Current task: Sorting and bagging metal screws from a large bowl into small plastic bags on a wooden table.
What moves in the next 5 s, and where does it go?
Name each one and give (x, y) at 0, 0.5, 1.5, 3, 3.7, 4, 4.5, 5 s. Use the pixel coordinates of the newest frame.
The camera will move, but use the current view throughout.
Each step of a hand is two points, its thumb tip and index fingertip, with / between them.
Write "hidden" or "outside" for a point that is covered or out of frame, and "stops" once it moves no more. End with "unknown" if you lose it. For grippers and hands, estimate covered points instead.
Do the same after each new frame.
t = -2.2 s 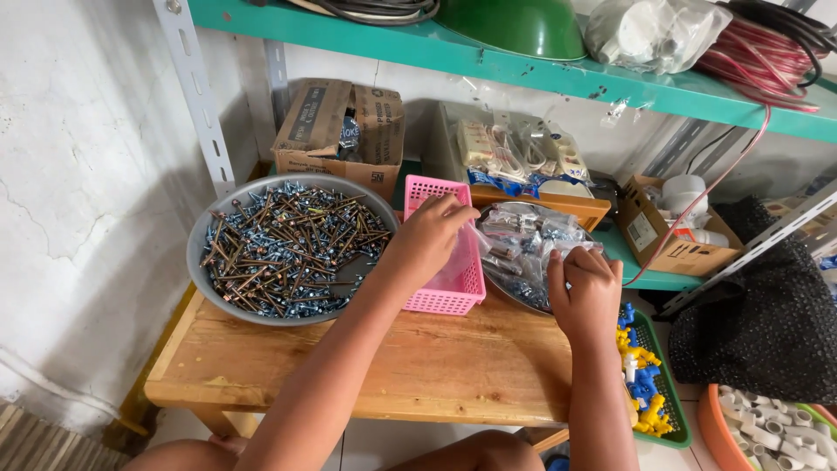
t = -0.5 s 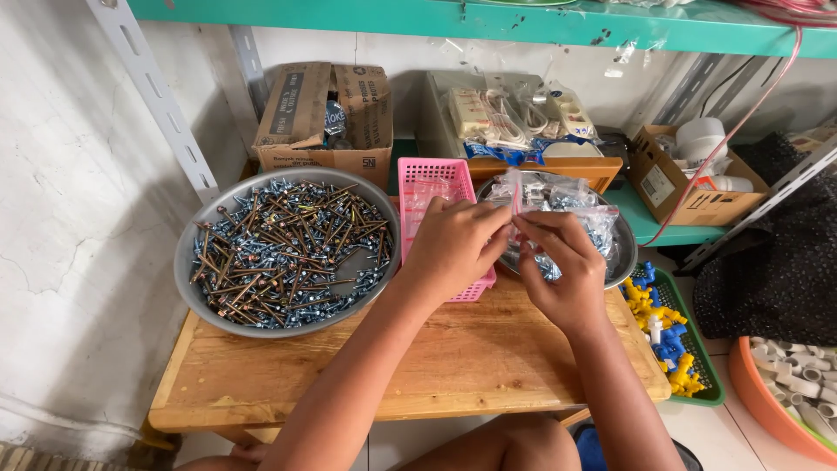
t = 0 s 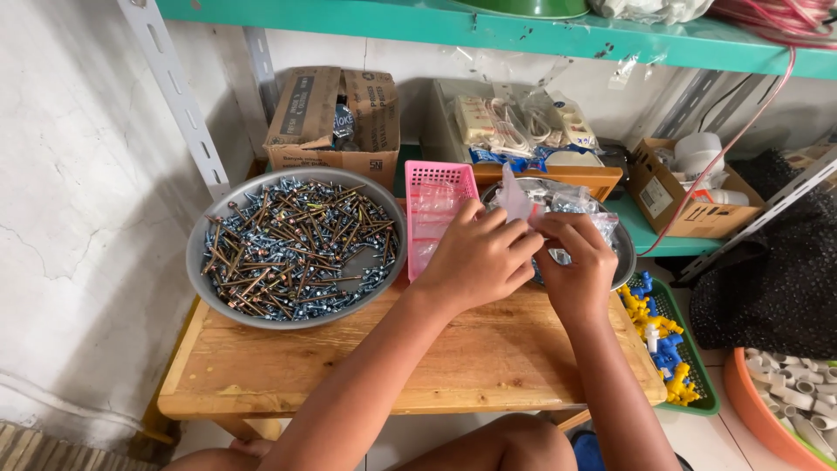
small clear zip bag with red seal: (517, 200) (541, 233) (501, 229) (261, 172) (312, 203) (319, 210) (316, 211) (278, 193)
long bronze screw: hidden hidden hidden (292, 238) (313, 197) (318, 202) hidden hidden
left hand: (529, 244)/(527, 242) (507, 232)/(549, 199) (449, 211)/(523, 187) (282, 172)/(260, 141) (330, 208)/(332, 171) (338, 215)/(338, 181) (338, 220)/(342, 189) (298, 181)/(297, 154)
right hand: (532, 228)/(535, 223) (529, 233)/(535, 238) (490, 247)/(515, 229) (276, 254)/(288, 252) (332, 193)/(326, 195) (336, 201)/(323, 201) (323, 204)/(319, 203) (309, 259)/(316, 254)

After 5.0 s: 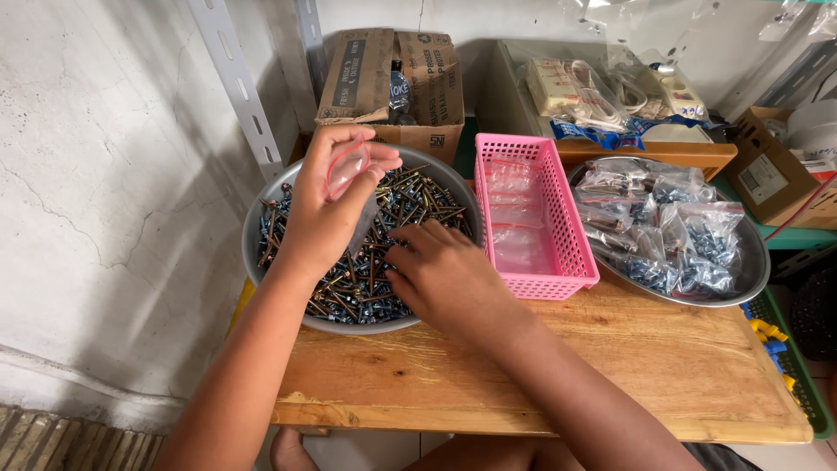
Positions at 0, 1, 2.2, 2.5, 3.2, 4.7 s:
small clear zip bag with red seal: (353, 187) (354, 187) (393, 209) (397, 224) (422, 214) (419, 208)
left hand: (378, 172)/(377, 136) (376, 174)/(379, 130) (415, 224)/(429, 175) (416, 227)/(424, 175) (418, 241)/(431, 229) (426, 235)/(430, 214)
right hand: (388, 268)/(394, 260) (389, 274)/(397, 277) (415, 213)/(406, 209) (425, 230)/(419, 218) (453, 203)/(453, 210) (440, 197)/(447, 200)

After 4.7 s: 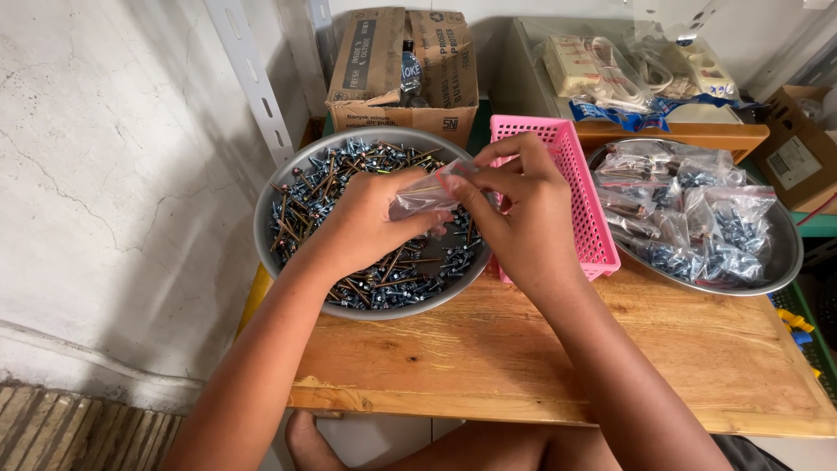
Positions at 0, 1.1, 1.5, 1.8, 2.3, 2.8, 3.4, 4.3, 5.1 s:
small clear zip bag with red seal: (433, 191) (444, 163) (456, 167) (447, 176) (451, 188) (459, 173) (464, 176) (456, 179) (443, 164)
left hand: (440, 219)/(444, 197) (450, 217)/(455, 181) (429, 223)/(438, 185) (431, 228)/(444, 177) (436, 233)/(432, 197) (435, 212)/(432, 183) (440, 214)/(429, 208) (439, 215)/(434, 205) (434, 200)/(439, 195)
right hand: (455, 179)/(462, 182) (465, 179)/(505, 108) (476, 178)/(495, 122) (446, 208)/(478, 131) (466, 191)/(479, 179) (477, 175)/(501, 175) (484, 182)/(496, 164) (467, 191)/(489, 181) (458, 197)/(477, 117)

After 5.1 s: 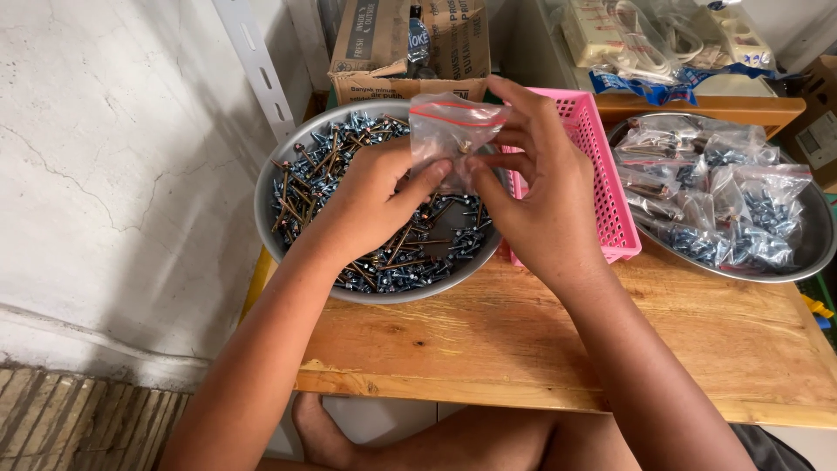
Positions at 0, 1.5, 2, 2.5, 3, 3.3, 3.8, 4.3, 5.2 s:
small clear zip bag with red seal: (454, 137) (459, 170) (465, 144) (391, 103) (375, 99) (369, 106) (412, 140) (447, 174) (456, 168)
left hand: (443, 176)/(449, 172) (447, 193)/(438, 177) (465, 206)/(454, 188) (387, 123)/(402, 112) (375, 108)/(388, 104) (371, 112)/(381, 101) (425, 159)/(416, 114) (453, 188)/(451, 159) (445, 233)/(454, 191)
right hand: (470, 174)/(494, 83) (474, 174)/(478, 171) (487, 141)/(515, 85) (431, 227)/(428, 222) (438, 243)/(417, 238) (430, 247)/(411, 235) (487, 139)/(480, 133) (501, 141)/(491, 124) (488, 151)/(480, 140)

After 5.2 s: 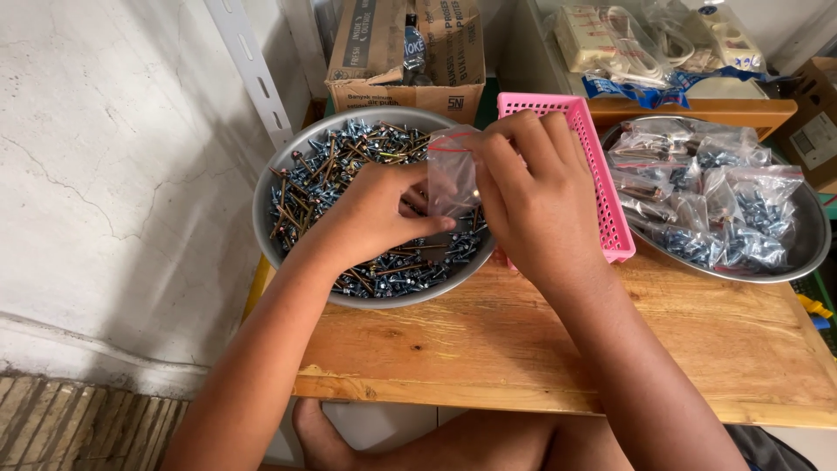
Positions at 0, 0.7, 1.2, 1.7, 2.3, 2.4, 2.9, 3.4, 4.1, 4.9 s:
small clear zip bag with red seal: (452, 171) (452, 111) (464, 162) (459, 173) (451, 176) (460, 162) (464, 184) (465, 130) (445, 138) (379, 94)
left hand: (442, 236)/(451, 194) (429, 158)/(427, 114) (430, 167)/(435, 145) (435, 172)/(437, 140) (437, 174)/(429, 148) (431, 172)/(418, 148) (443, 195)/(441, 150) (440, 169)/(435, 162) (432, 184)/(422, 144) (402, 141)/(385, 128)
right hand: (484, 154)/(475, 143) (464, 182)/(484, 147) (521, 139)/(496, 162) (499, 178)/(469, 149) (496, 176)/(478, 180) (510, 151)/(498, 138) (492, 187)/(457, 166) (494, 152)/(494, 112) (473, 174)/(466, 157) (425, 251)/(435, 248)

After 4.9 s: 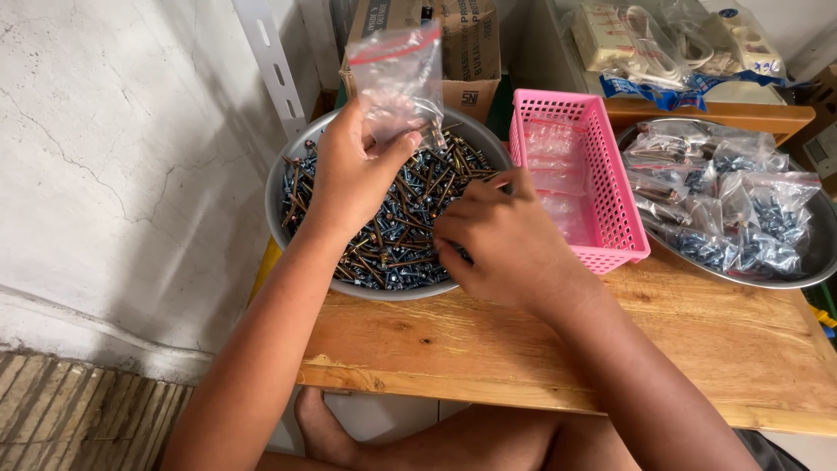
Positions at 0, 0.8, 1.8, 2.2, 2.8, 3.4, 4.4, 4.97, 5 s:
small clear zip bag with red seal: (399, 86) (398, 97) (444, 147) (454, 158) (441, 175) (456, 175) (488, 170) (481, 175) (481, 175)
left hand: (420, 135)/(404, 120) (404, 122)/(409, 117) (442, 150)/(460, 133) (449, 164)/(472, 148) (447, 176)/(463, 152) (460, 229)/(463, 188) (459, 171)/(460, 155) (454, 164)/(447, 154) (455, 165)/(449, 155)
right hand: (438, 246)/(449, 244) (444, 232)/(449, 227) (530, 111)/(520, 120) (539, 106)/(522, 119) (466, 182)/(460, 156) (497, 152)/(487, 148) (551, 149)/(509, 137) (521, 181)/(483, 165) (519, 184)/(481, 165)

